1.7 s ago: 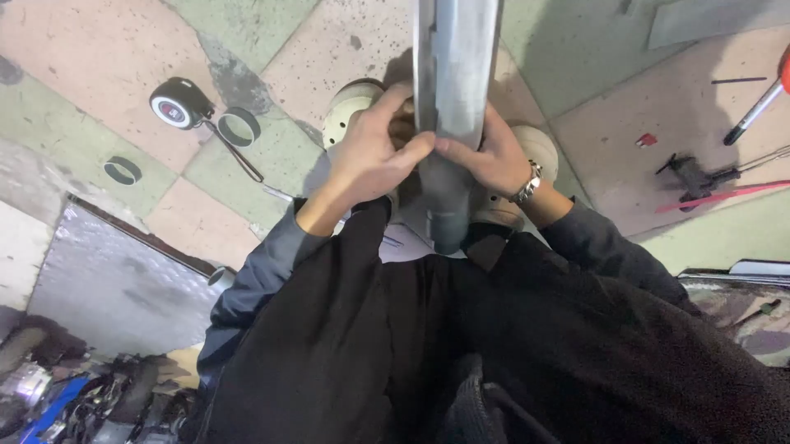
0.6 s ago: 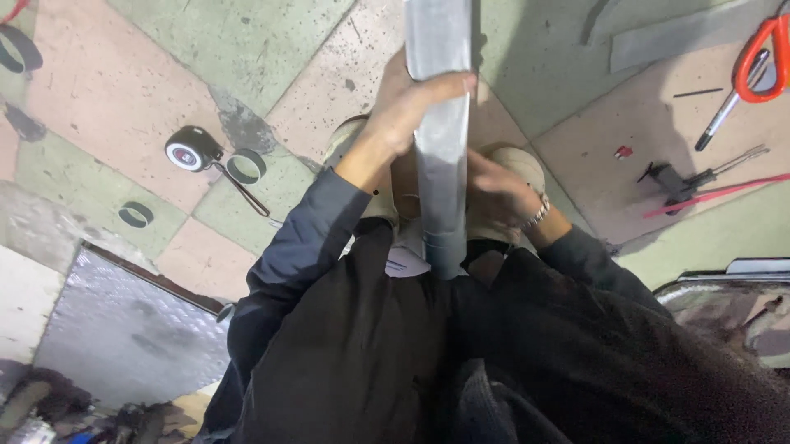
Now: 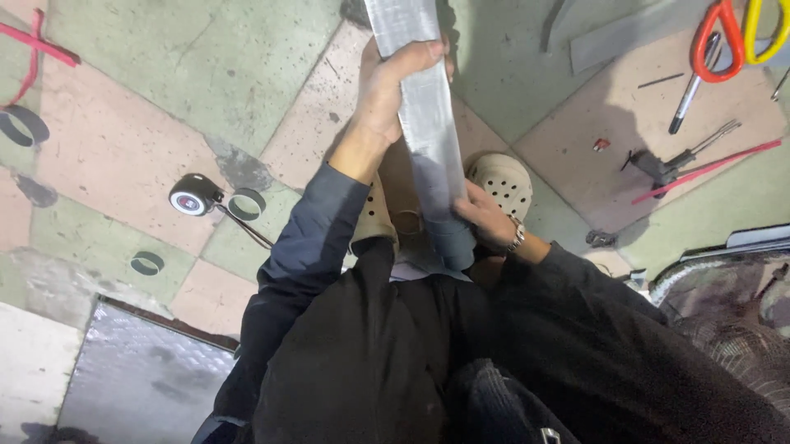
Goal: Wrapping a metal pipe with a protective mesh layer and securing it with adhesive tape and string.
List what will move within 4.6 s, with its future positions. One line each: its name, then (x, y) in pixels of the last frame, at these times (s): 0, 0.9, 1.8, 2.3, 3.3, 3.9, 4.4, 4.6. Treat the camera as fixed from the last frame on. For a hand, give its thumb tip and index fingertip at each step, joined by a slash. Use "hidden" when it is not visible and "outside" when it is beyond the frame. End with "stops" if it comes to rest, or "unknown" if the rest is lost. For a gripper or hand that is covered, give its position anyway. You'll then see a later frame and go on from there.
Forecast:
gray pipe wrapped in silver mesh: (422, 99) (416, 12) (432, 8) (421, 9) (417, 39) (381, 20) (388, 9) (392, 8)
left hand: (434, 57)/(440, 33) outside outside outside outside outside outside outside
right hand: (457, 205)/(441, 186) (446, 218)/(458, 171) (490, 223)/(469, 187) (456, 219)/(479, 165) (452, 214)/(470, 167) (454, 224)/(459, 188) (451, 211)/(483, 168) (451, 207)/(486, 164)

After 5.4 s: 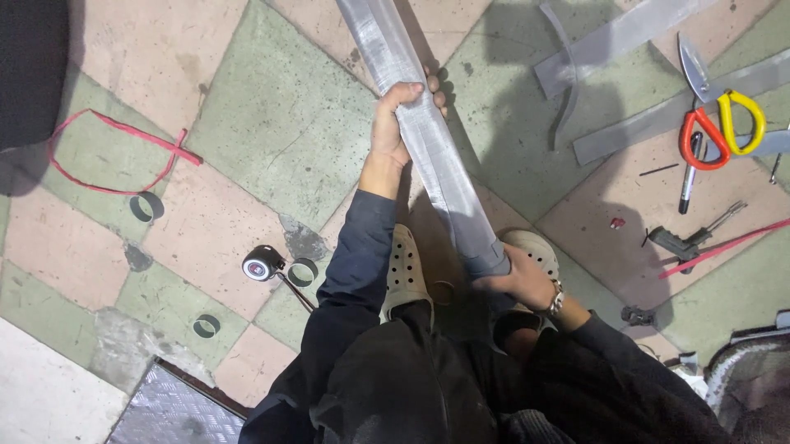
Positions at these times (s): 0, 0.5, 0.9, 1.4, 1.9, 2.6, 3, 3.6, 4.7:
gray pipe wrapped in silver mesh: (423, 130) (415, 125) (396, 125) (395, 118) (395, 118) (400, 112) (395, 114) (381, 119) (370, 79)
left hand: (416, 91)/(430, 67) (413, 95)/(421, 71) (379, 113)/(399, 76) (378, 119)/(398, 84) (384, 117)/(401, 83) (425, 94)/(403, 97) (401, 104)/(404, 86) (374, 133)/(393, 100) (418, 111)/(426, 112)
right hand: (481, 286)/(483, 261) (476, 287)/(487, 237) (470, 290)/(473, 263) (472, 287)/(478, 249) (469, 280)/(485, 244) (467, 278)/(468, 255) (474, 276)/(469, 264) (450, 294)/(462, 265) (357, 61)/(356, 6)

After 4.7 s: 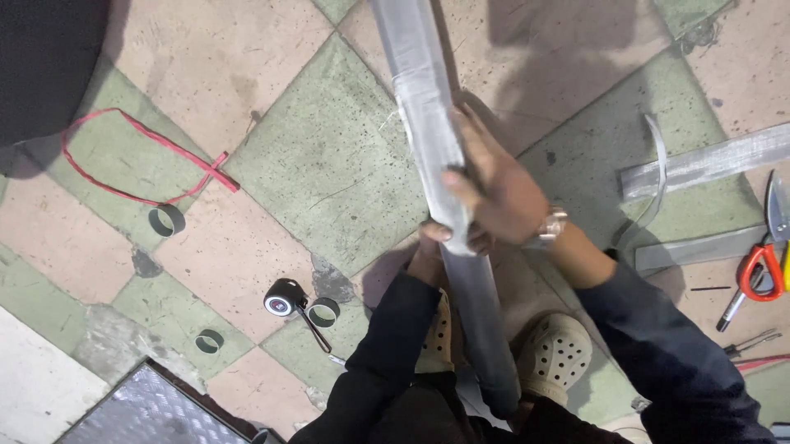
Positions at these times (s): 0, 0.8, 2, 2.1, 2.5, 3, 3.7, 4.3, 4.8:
gray pipe wrapped in silver mesh: (442, 173) (493, 241) (501, 252) (503, 251) (503, 259) (503, 260) (500, 256) (500, 262) (499, 270)
left hand: (484, 210)/(487, 202) (500, 182)/(511, 174) (496, 198)/(511, 199) (498, 199)/(514, 199) (511, 202)/(524, 206) (509, 210)/(521, 204) (505, 210)/(517, 206) (519, 227)/(520, 215) (512, 227)/(519, 216)
right hand: (440, 175)/(448, 106) (515, 364)/(499, 331) (506, 338)/(498, 300) (507, 335)/(500, 301) (504, 386)/(510, 351) (502, 390)/(516, 339) (500, 382)/(524, 333) (506, 369)/(514, 332) (497, 378)/(510, 347)

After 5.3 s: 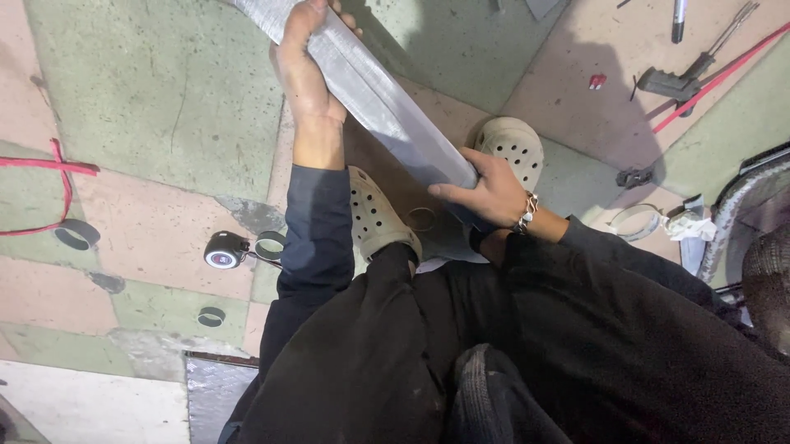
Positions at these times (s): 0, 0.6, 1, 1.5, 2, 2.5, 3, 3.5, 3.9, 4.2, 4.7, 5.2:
gray pipe wrapped in silver mesh: (358, 81) (360, 84) (363, 84) (359, 85) (356, 75) (356, 64) (367, 85) (378, 102) (374, 100) (383, 104) (362, 90) (372, 65)
left hand: (313, 14)/(323, 3) (317, 19)/(329, 3) (319, 17)/(328, 3) (316, 21)/(325, 8) (334, 24)/(335, 11) (337, 20)/(321, 5) (356, 38)/(348, 26) (346, 40)/(335, 19) (349, 44)/(342, 30) (349, 46)/(340, 25) (338, 48)/(339, 31) (330, 34)/(336, 26)
right hand: (437, 193)/(450, 168) (444, 207)/(450, 167) (443, 201)/(457, 160) (443, 207)/(445, 171) (434, 192)/(439, 156) (452, 166)/(445, 159) (425, 174)/(441, 151) (444, 214)/(443, 160) (424, 186)/(443, 156) (468, 196)/(441, 159) (448, 210)/(447, 158) (472, 175)/(491, 125)

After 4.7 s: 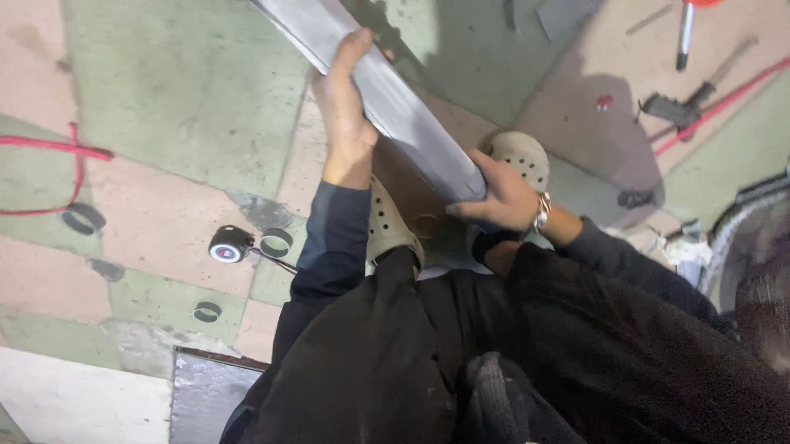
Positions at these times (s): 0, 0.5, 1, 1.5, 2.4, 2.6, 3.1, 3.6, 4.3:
gray pipe wrapped in silver mesh: (380, 89) (393, 65) (410, 55) (355, 68) (378, 64) (367, 59) (373, 67) (378, 67) (380, 59)
left hand: (363, 44)/(363, 29) (360, 28)/(361, 25) (371, 58)/(368, 29) (377, 117)/(393, 36) (416, 78)/(381, 57) (396, 86)/(382, 55) (388, 88)/(376, 77) (351, 87)/(373, 120) (359, 84)/(374, 103)
right hand: (456, 213)/(456, 163) (481, 180)/(503, 131) (490, 58)/(474, 50) (411, 78)/(397, 103) (404, 93)/(415, 65) (402, 94)/(420, 79) (405, 74)/(422, 66) (388, 90)/(416, 58) (394, 94)/(406, 35)

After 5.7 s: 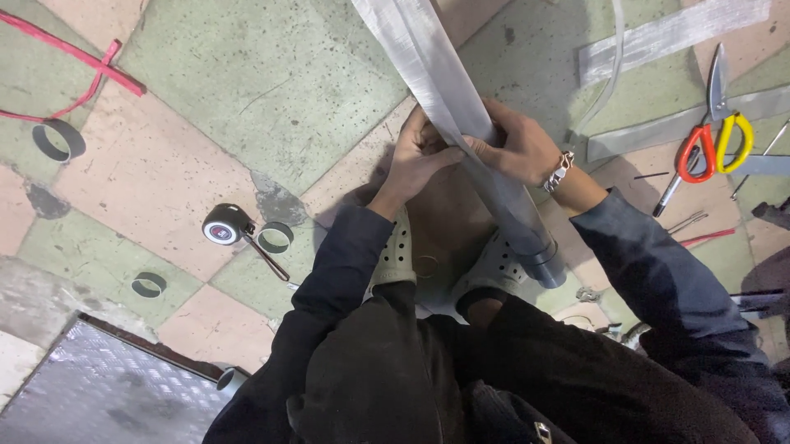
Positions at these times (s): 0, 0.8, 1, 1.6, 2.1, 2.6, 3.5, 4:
gray pipe wrapped in silver mesh: (459, 113) (451, 120) (448, 120) (446, 124) (448, 122) (442, 116) stops
left hand: (464, 157)/(447, 102) (451, 173)/(435, 108) (450, 172)/(436, 106) (451, 169)/(437, 106) (462, 160)/(449, 115) (464, 134)/(443, 120) (465, 117)/(434, 103) (469, 117)/(439, 99)
right hand: (461, 143)/(472, 104) (464, 161)/(464, 104) (457, 161)/(462, 111) (458, 160)/(465, 114) (461, 158)/(463, 105) (464, 195)/(475, 147) (495, 281)/(511, 242) (498, 286)/(505, 239)

